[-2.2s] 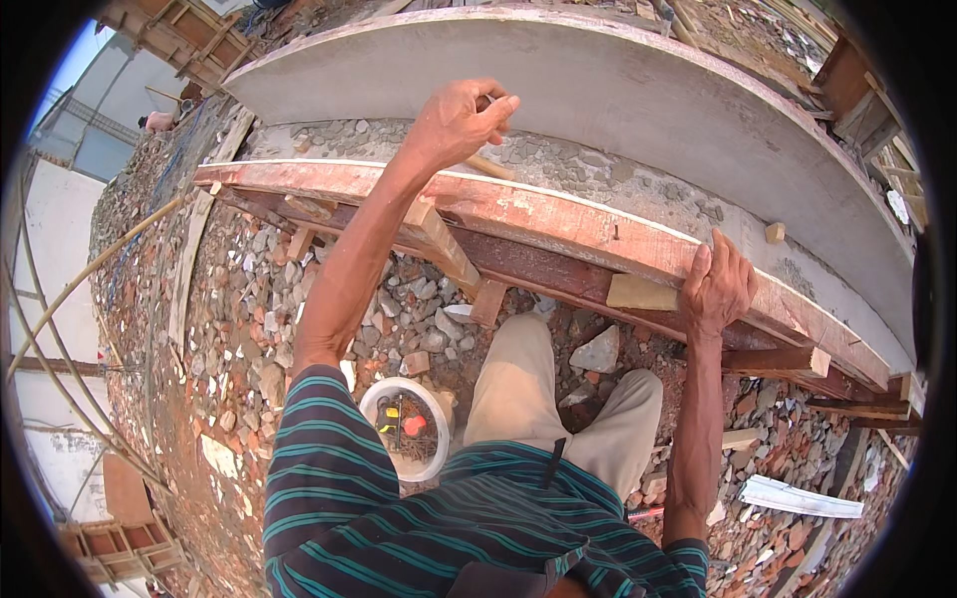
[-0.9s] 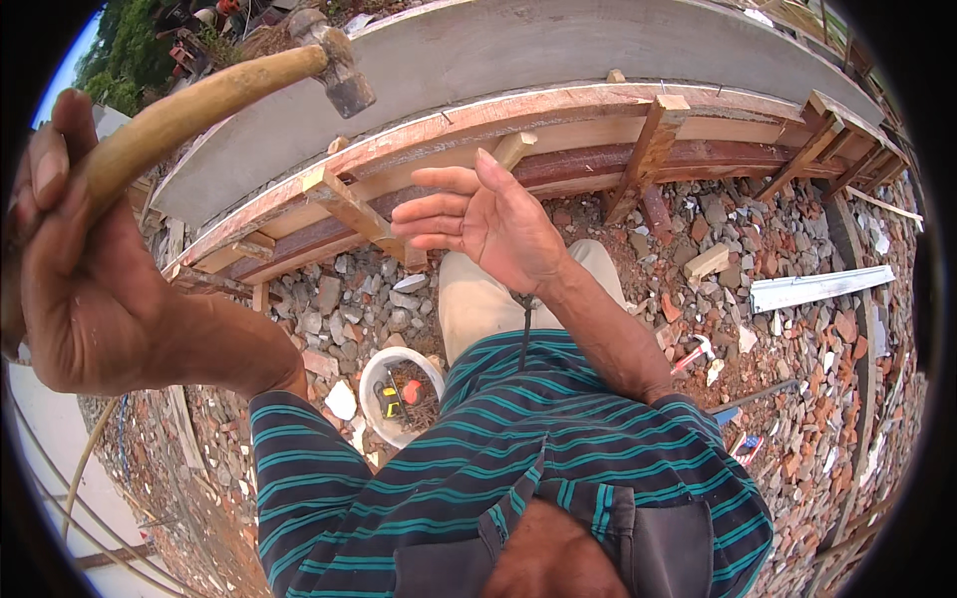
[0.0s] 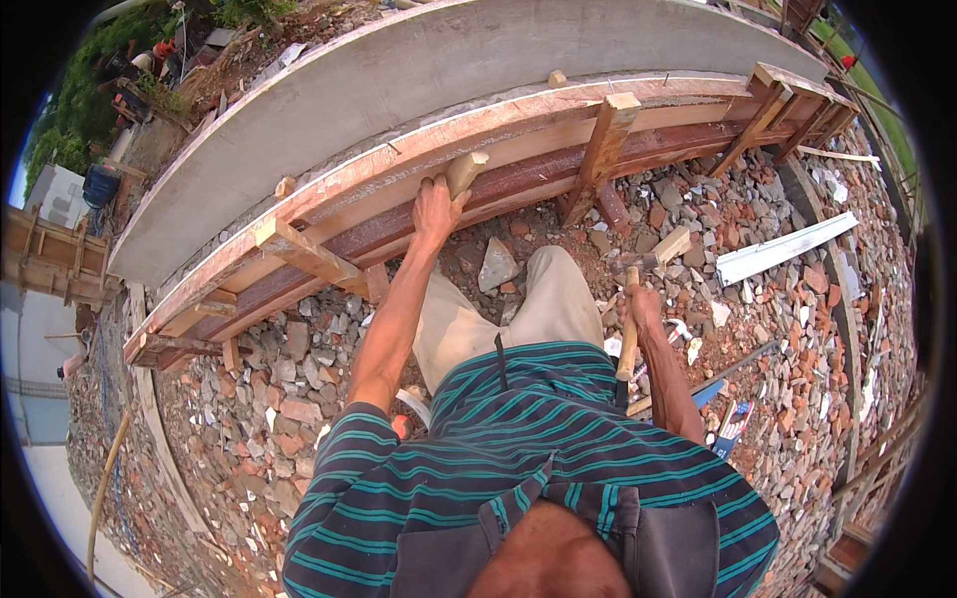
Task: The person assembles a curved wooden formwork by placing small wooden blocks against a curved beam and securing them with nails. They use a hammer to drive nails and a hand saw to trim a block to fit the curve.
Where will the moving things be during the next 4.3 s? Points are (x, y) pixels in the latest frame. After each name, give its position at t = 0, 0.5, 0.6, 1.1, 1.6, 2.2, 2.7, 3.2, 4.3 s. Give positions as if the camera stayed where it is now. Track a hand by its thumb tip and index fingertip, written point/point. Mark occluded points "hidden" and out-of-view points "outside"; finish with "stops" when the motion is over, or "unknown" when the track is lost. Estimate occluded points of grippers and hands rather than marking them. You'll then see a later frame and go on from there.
wooden-handled hammer: (631, 321) (570, 265) (545, 256) (556, 250) (533, 232) (520, 227) (649, 235) (599, 251) (483, 235)
small pale wooden block: (462, 175) (460, 178) (462, 175) (461, 174) (460, 172) (456, 174) (437, 184) stops
left hand: (467, 195)/(444, 182) (467, 195)/(444, 187) (466, 196)/(444, 188) (467, 193)/(446, 191) (464, 191)/(447, 195) (460, 193)/(445, 200) (340, 131)/(337, 140) (354, 146)/(350, 167) (357, 136)/(345, 151)
right hand: (631, 285)/(626, 290) (554, 261)/(562, 267) (529, 252)/(537, 260) (570, 217)/(560, 227) (532, 206)/(531, 218) (505, 205)/(509, 213) (654, 224)/(651, 226) (607, 225)/(606, 233) (519, 207)/(524, 209)

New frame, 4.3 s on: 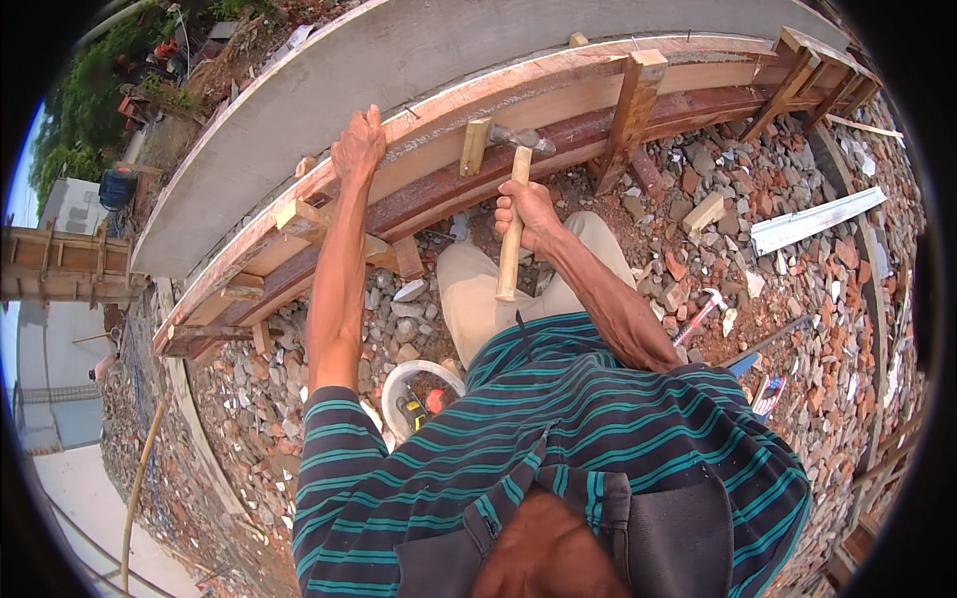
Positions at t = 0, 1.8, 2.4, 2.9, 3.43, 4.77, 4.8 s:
wooden-handled hammer: (516, 202) (738, 240) (699, 204) (630, 205) (596, 178) (593, 189) (583, 187)
small pale wooden block: (474, 147) (474, 147) (474, 147) (474, 147) (474, 147) (453, 155) (459, 156)
left hand: (377, 107)/(367, 123) (382, 110)/(365, 118) (381, 107)/(366, 119) (377, 112)/(362, 122) (379, 111)/(364, 121) (451, 184)/(446, 162) (451, 182)/(446, 161)
right hand: (553, 172)/(557, 174) (723, 214)/(724, 216) (693, 183)/(696, 189) (621, 184)/(626, 188) (584, 163)/(592, 166) (585, 167)/(591, 171) (563, 170)/(568, 175)

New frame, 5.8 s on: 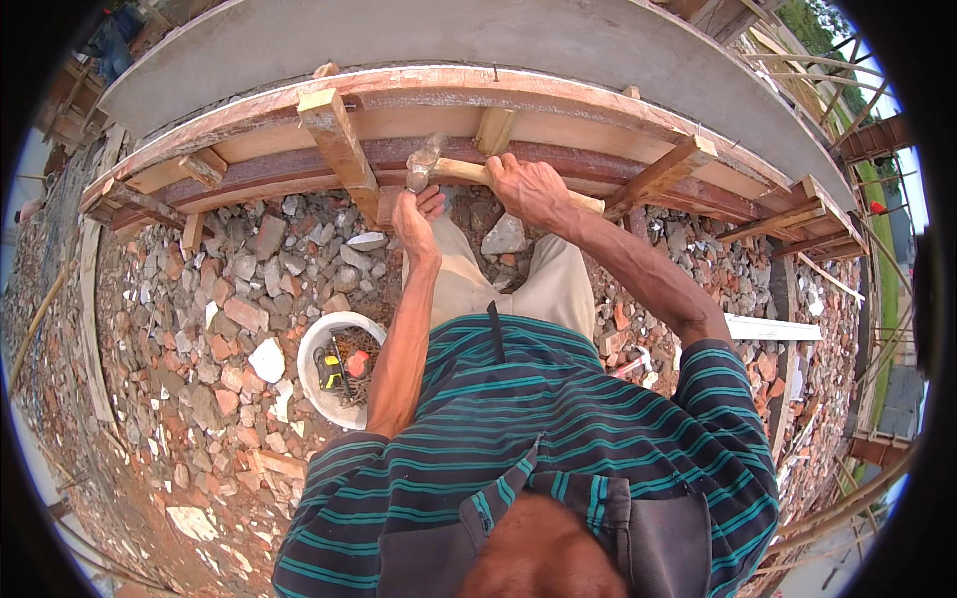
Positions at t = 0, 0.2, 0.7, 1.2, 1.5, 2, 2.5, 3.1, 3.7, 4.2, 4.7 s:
wooden-handled hammer: (493, 176) (484, 161) (496, 179) (478, 173) (493, 197) (510, 231) (529, 203) (578, 223) (564, 190) (573, 187) (562, 202)
left hand: (408, 186)/(420, 178) (443, 145)/(464, 151) (481, 152)/(482, 164) (471, 158)/(474, 169) (498, 180)/(488, 186) (484, 252)/(494, 253) (400, 157)/(400, 145) (442, 58)/(418, 73) (431, 61)/(410, 73) (433, 63)/(415, 74) (431, 55)/(422, 61)
right hand: (507, 187)/(508, 175) (497, 170)/(497, 160) (507, 193)/(512, 186) (498, 197)/(501, 186) (514, 225)/(521, 214) (503, 249)/(526, 240) (528, 221)/(551, 214) (576, 229)/(584, 243) (578, 168)/(562, 181) (586, 167)/(570, 181) (559, 184)/(553, 207)

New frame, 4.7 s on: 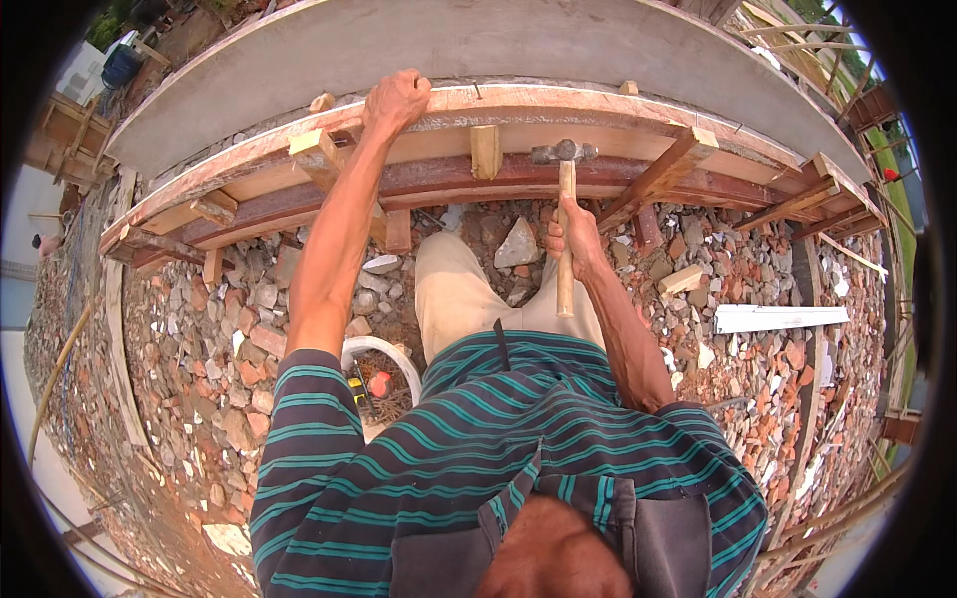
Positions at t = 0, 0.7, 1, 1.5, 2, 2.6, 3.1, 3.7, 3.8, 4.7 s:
wooden-handled hammer: (567, 214) (530, 293) (561, 196) (540, 219) (537, 226) (535, 277) (533, 275) (533, 297) (532, 296) (506, 266)
left hand: (420, 79)/(413, 86) (498, 146)/(463, 157) (497, 148)/(467, 159) (492, 141)/(462, 156) (491, 143)/(460, 159) (491, 141)/(459, 156) (488, 141)/(456, 158) (487, 154)/(462, 153) (466, 133)/(450, 131) (454, 81)/(438, 98)
right hand: (562, 196)/(558, 220) (536, 298)/(542, 282) (556, 215)/(570, 198) (537, 233)/(553, 215) (532, 241)/(549, 224) (543, 273)/(550, 248) (537, 273)/(543, 245) (532, 308)/(548, 294) (535, 308)/(548, 303) (511, 276)/(534, 254)

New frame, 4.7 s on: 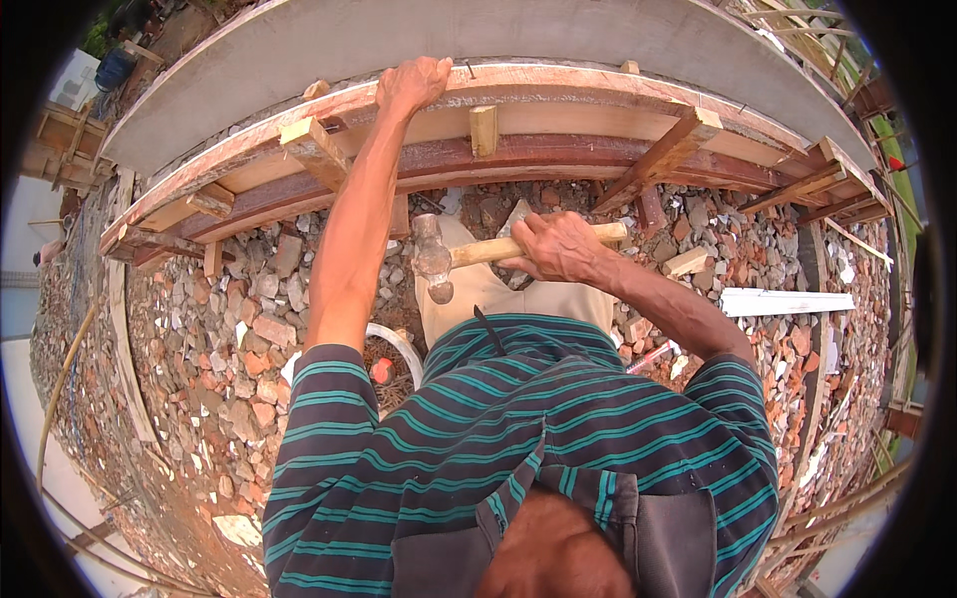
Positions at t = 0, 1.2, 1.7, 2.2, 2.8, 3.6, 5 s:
wooden-handled hammer: (505, 248) (499, 163) (491, 166) (487, 187) (576, 236) (534, 194) (605, 166)
left hand: (449, 62)/(433, 79) (485, 42)/(491, 40) (462, 26)/(469, 22) (460, 52)/(460, 61) (454, 52)/(457, 48) (441, 64)/(441, 69) (415, 55)/(408, 48)
right hand: (511, 258)/(534, 235) (502, 189)/(533, 170) (494, 187)/(530, 175) (478, 202)/(516, 203) (568, 250)/(585, 222) (533, 210)/(565, 211) (603, 150)/(591, 165)

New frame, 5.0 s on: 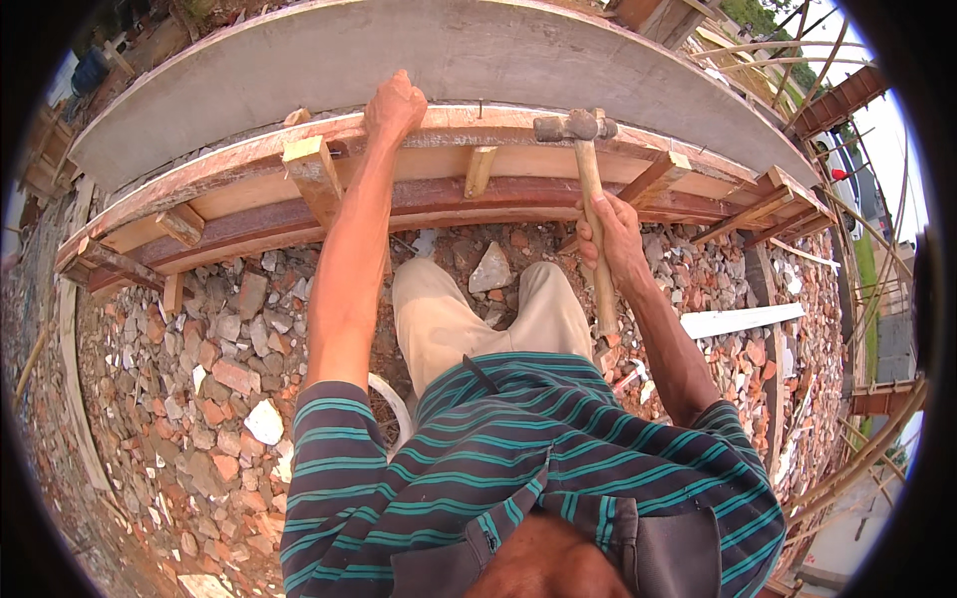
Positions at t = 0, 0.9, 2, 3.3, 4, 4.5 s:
wooden-handled hammer: (594, 202) (505, 210) (506, 226) (451, 235) (471, 230) (538, 188)
left hand: (406, 89)/(397, 82) (403, 95)/(393, 93) (405, 97)/(395, 98) (404, 98)/(393, 97) (407, 98)/(397, 96) (412, 99)/(403, 102)
right hand: (593, 187)/(580, 201) (535, 187)/(528, 199) (501, 212)/(500, 227) (461, 248)/(442, 213) (475, 258)/(470, 221) (524, 227)/(540, 206)

